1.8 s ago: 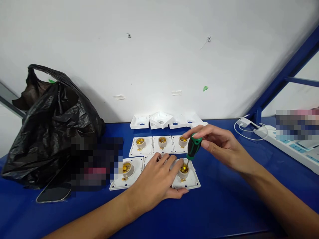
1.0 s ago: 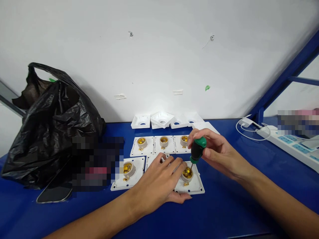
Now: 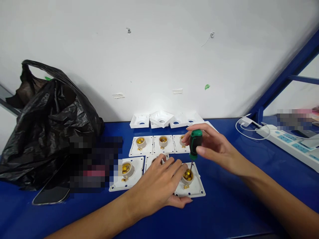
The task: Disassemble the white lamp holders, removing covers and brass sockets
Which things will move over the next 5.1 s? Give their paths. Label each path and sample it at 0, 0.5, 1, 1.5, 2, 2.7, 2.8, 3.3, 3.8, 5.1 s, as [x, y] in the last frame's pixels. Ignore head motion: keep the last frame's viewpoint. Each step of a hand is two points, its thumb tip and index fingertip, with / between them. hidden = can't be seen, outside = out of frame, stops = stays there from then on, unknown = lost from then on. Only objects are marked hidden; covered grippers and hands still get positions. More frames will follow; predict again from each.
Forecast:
green and black screwdriver: [195, 145] [193, 148] [193, 151] [192, 148] [192, 148] [191, 159] [190, 156] [191, 158] [192, 153] [194, 158]
right hand: [196, 148]/[187, 131] [192, 153]/[185, 132] [195, 158]/[188, 137] [196, 155]/[187, 134] [195, 153]/[188, 134] [189, 169]/[184, 144] [190, 164]/[184, 143] [197, 160]/[184, 145] [197, 154]/[188, 139] [202, 160]/[189, 150]

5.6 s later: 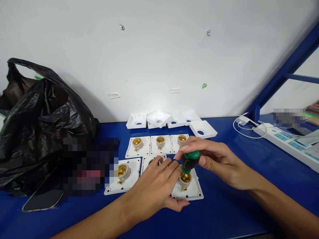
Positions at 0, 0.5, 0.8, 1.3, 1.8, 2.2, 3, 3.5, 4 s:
green and black screwdriver: [189, 161] [189, 160] [190, 165] [190, 158] [187, 158] [186, 154] [189, 157] [190, 155] [190, 159]
left hand: [189, 207]/[185, 172] [189, 206]/[185, 170] [189, 206]/[184, 171] [188, 205]/[183, 173] [190, 206]/[181, 172] [190, 205]/[183, 170] [188, 185]/[182, 171] stops
right hand: [198, 164]/[181, 151] [197, 161]/[182, 149] [199, 169]/[183, 161] [197, 163]/[183, 148] [190, 164]/[179, 143] [193, 155]/[181, 139] [198, 155]/[189, 146] [197, 154]/[185, 141] [199, 162]/[189, 152]

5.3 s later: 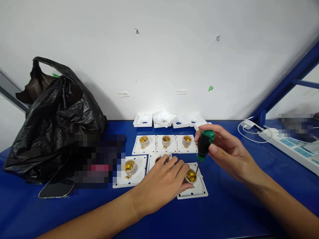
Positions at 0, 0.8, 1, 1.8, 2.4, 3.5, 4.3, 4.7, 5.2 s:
green and black screwdriver: [204, 147] [200, 150] [199, 149] [200, 153] [199, 149] [197, 147] [222, 118] [236, 112] [235, 111]
round brass socket: [190, 177] [191, 177] [191, 176] [191, 176] [191, 176] [192, 177] [196, 162] [206, 161] [217, 160]
left hand: [196, 186]/[186, 170] [195, 185]/[187, 170] [195, 185]/[187, 170] [194, 184]/[186, 169] [195, 184]/[187, 171] [196, 184]/[188, 171] [192, 168]/[198, 158] [204, 161]/[218, 162] [219, 166]/[220, 158]
right hand: [206, 148]/[198, 131] [197, 156]/[194, 139] [201, 152]/[193, 134] [206, 151]/[192, 140] [205, 145]/[191, 134] [202, 146]/[191, 130] [224, 112]/[229, 103] [234, 107]/[242, 97] [233, 106]/[240, 97]

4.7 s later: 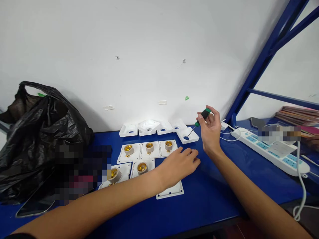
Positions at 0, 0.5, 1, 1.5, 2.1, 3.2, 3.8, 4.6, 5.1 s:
green and black screwdriver: [201, 119] [200, 118] [197, 121] [176, 140] [174, 145] [173, 154] [173, 143] [168, 156] [173, 160]
round brass socket: [184, 163] [197, 161] [192, 163] stops
white square base plate: [169, 185] [169, 185] [169, 185] [169, 185] [182, 179] [191, 181] [185, 185] stops
white lamp holder with brass socket: [143, 170] [143, 170] [143, 170] [143, 170] [147, 175] [154, 173] [155, 174] [159, 180] [159, 180]
left hand: [182, 163]/[193, 162] [195, 166]/[196, 159] [178, 171]/[177, 166] [164, 181]/[157, 162] [153, 182]/[154, 168] [158, 175]/[161, 168] [160, 178]/[160, 167] [166, 186]/[165, 176] [167, 185]/[167, 175]
right hand: [199, 115]/[205, 107] [197, 115]/[203, 107] [195, 117]/[199, 109] [172, 140]/[174, 129] [167, 145]/[166, 138] [165, 153]/[161, 145] [170, 138]/[171, 130] [163, 160]/[163, 143] [163, 156]/[167, 152]

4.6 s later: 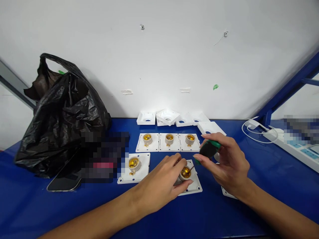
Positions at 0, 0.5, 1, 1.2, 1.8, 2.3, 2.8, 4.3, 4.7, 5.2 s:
green and black screwdriver: [206, 152] [211, 158] [211, 152] [213, 156] [207, 156] [197, 147] [191, 146] [196, 150] [198, 157] [198, 153]
right hand: [194, 155]/[203, 136] [195, 151]/[205, 147] [199, 146]/[204, 140] [200, 147]/[205, 145] [194, 150]/[195, 147] [188, 153]/[185, 126] [194, 151]/[187, 133] [202, 151]/[194, 135] [196, 165]/[197, 146] [204, 156]/[201, 142]

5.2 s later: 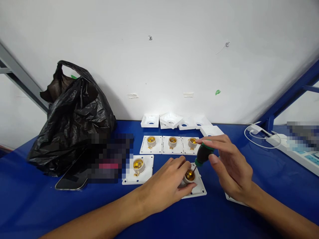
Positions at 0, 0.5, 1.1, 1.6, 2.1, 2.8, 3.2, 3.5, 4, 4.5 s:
green and black screwdriver: [202, 155] [206, 158] [206, 157] [209, 156] [219, 155] [217, 156] [212, 158] [212, 159] [216, 159] [217, 159]
left hand: [195, 187]/[191, 177] [196, 187]/[190, 178] [196, 187]/[191, 177] [195, 187]/[191, 177] [192, 188]/[193, 179] [189, 190]/[196, 178] [191, 193]/[198, 179] [191, 193]/[198, 180] [190, 193]/[196, 179] [194, 188]/[188, 177]
right hand: [208, 158]/[205, 144] [206, 163]/[210, 146] [208, 163]/[209, 145] [207, 161]/[214, 144] [218, 158]/[227, 141] [218, 159]/[228, 143] [212, 163]/[220, 148] [211, 164]/[220, 148] [213, 163]/[222, 147] [217, 162]/[226, 146]

